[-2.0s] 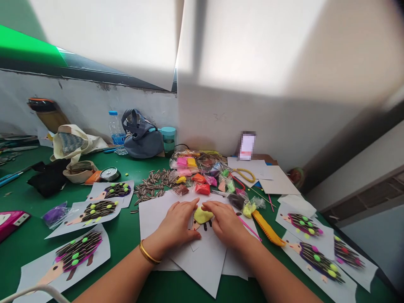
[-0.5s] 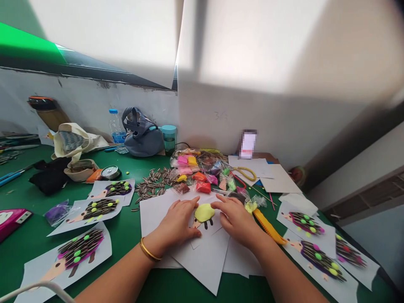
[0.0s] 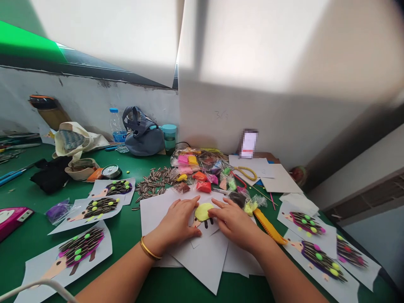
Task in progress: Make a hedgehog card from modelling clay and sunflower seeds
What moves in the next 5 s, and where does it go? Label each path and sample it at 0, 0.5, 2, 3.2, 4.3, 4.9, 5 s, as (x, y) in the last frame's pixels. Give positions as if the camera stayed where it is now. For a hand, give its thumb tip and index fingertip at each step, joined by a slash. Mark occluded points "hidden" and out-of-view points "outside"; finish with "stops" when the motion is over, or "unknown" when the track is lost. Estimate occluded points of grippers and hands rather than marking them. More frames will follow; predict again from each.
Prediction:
right hand: (220, 219)/(209, 218) (218, 225)/(201, 222) (215, 226)/(199, 221) (213, 225)/(194, 210) (221, 212)/(210, 200) (218, 215)/(204, 201) (217, 217)/(203, 203)

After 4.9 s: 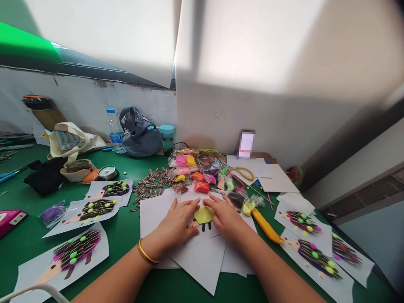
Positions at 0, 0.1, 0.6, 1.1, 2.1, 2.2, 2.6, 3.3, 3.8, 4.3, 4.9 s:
right hand: (216, 216)/(202, 202) (215, 217)/(201, 203) (214, 220)/(199, 204) (213, 221)/(196, 206) (216, 227)/(199, 224) (217, 227)/(200, 226) (215, 228)/(197, 227) (219, 224)/(204, 224) (223, 220)/(208, 221) (216, 218)/(202, 210) (218, 216)/(204, 205)

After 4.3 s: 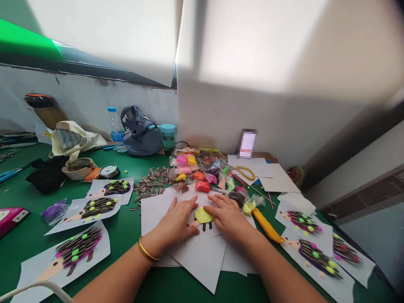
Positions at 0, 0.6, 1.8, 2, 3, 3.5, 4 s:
left hand: (197, 229)/(200, 197) (196, 230)/(200, 197) (196, 229)/(201, 197) (194, 218)/(199, 194) (185, 201)/(189, 197) (188, 205)/(193, 200) (192, 210)/(198, 206)
right hand: (217, 217)/(203, 209) (218, 215)/(205, 204) (223, 222)/(207, 222) (226, 212)/(211, 202) (211, 216)/(218, 212) (222, 212)/(222, 214) (224, 219)/(222, 221)

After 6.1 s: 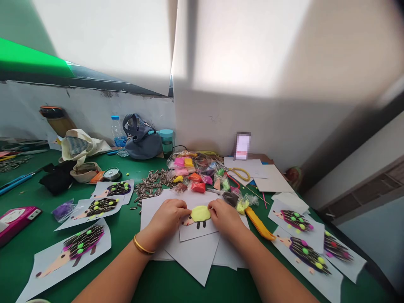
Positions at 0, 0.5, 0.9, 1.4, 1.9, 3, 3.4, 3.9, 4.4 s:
left hand: (183, 215)/(192, 216) (183, 215)/(193, 218) (193, 218)/(198, 208) (195, 216)/(201, 210) (194, 220)/(209, 220) (180, 209)/(192, 203) (181, 208)/(192, 204) (181, 206)/(191, 195) (192, 231)/(195, 201)
right hand: (212, 209)/(209, 210) (213, 209)/(211, 211) (213, 211)/(203, 207) (213, 212)/(203, 206) (216, 210)/(208, 198) (204, 218)/(205, 198) (209, 209)/(207, 198) (215, 205)/(210, 195) (216, 203)/(210, 198)

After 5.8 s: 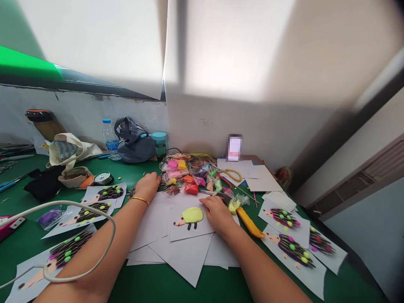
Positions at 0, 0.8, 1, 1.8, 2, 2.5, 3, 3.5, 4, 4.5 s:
white hedgehog card: (191, 220) (191, 220) (191, 220) (191, 220) (192, 218) (189, 236) (192, 234) stops
large white paper sheet: (187, 251) (200, 242) (193, 240) (189, 246) (188, 247) (184, 266) stops
handful of sunflower seeds: (153, 180) (159, 188) (166, 195) (167, 196) (168, 199) (187, 200) (188, 206) (185, 201) stops
left hand: (160, 177)/(157, 180) (163, 174)/(161, 183) (170, 181)/(167, 189) (173, 185)/(171, 193) (175, 187)/(174, 194) (196, 198)/(192, 202) (197, 197)/(196, 203) (189, 205)/(189, 211) (185, 209)/(185, 215) (178, 217)/(181, 215)
right hand: (209, 208)/(200, 200) (152, 293)/(147, 254) (164, 273)/(159, 251) unknown

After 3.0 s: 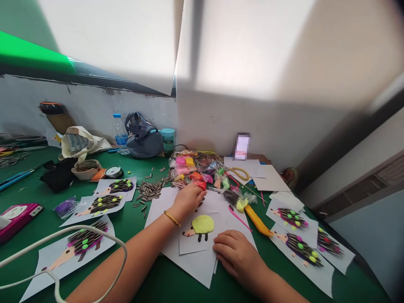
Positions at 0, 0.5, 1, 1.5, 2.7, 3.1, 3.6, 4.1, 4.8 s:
pink sculpting tool: (239, 218) (239, 218) (237, 216) (236, 215) hidden (228, 209) stops
bag of dark clay: (231, 197) (233, 193) (236, 189) stops
left hand: (206, 193)/(205, 198) (198, 201)/(198, 206) (194, 204)/(194, 210) (187, 212)/(190, 210) (195, 209)/(194, 211) (200, 209)/(198, 215) (199, 210)/(200, 212) (200, 208)/(198, 213) (202, 207)/(198, 217)
right hand: (220, 254)/(213, 251) (234, 206)/(228, 201) (220, 197)/(218, 198) (235, 204)/(235, 206) (207, 211)/(205, 208) (203, 211)/(200, 210) (204, 211)/(201, 208) (200, 210)/(200, 208) (201, 213)/(203, 209)

